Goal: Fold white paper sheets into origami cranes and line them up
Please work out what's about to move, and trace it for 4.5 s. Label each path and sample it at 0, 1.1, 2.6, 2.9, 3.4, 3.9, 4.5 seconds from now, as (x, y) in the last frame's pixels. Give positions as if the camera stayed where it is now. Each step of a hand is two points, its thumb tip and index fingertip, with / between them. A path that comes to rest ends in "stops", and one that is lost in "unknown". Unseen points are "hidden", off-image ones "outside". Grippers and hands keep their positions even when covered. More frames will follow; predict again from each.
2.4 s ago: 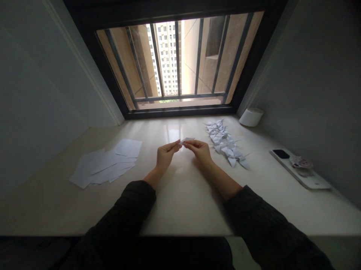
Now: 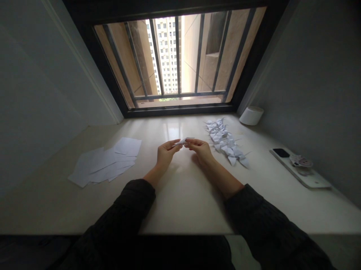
left hand: (182, 146)/(180, 140) (182, 145)/(184, 147) (186, 148)/(187, 148) (178, 143)/(181, 143) stops

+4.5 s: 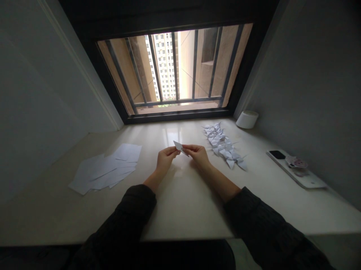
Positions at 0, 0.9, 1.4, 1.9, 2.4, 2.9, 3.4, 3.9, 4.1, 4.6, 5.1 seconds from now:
left hand: (180, 151)/(180, 147) (180, 152)/(180, 150) (179, 150)/(178, 149) (181, 151)/(180, 149) (181, 151)/(180, 146) (179, 149)/(176, 143) (177, 148)/(178, 149) (178, 148)/(178, 151) (177, 147)/(178, 152) stops
right hand: (183, 149)/(182, 146) (183, 151)/(179, 149) (181, 152)/(177, 148) (182, 150)/(181, 148) (181, 150)/(181, 148) (181, 150)/(181, 147) (180, 151)/(181, 148) (180, 153)/(179, 150) (179, 154)/(178, 151) (180, 155)/(176, 149) (178, 159)/(176, 151)

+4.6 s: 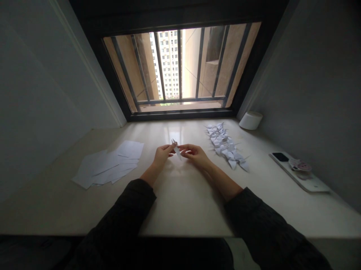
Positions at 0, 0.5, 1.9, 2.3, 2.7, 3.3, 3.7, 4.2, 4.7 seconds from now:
right hand: (182, 154)/(178, 148) (180, 157)/(178, 150) (181, 152)/(183, 155) (182, 151)/(182, 152) (183, 148)/(183, 148) (184, 147)/(184, 148) (182, 149)/(182, 146) (183, 148)/(183, 151) (181, 150)/(182, 151)

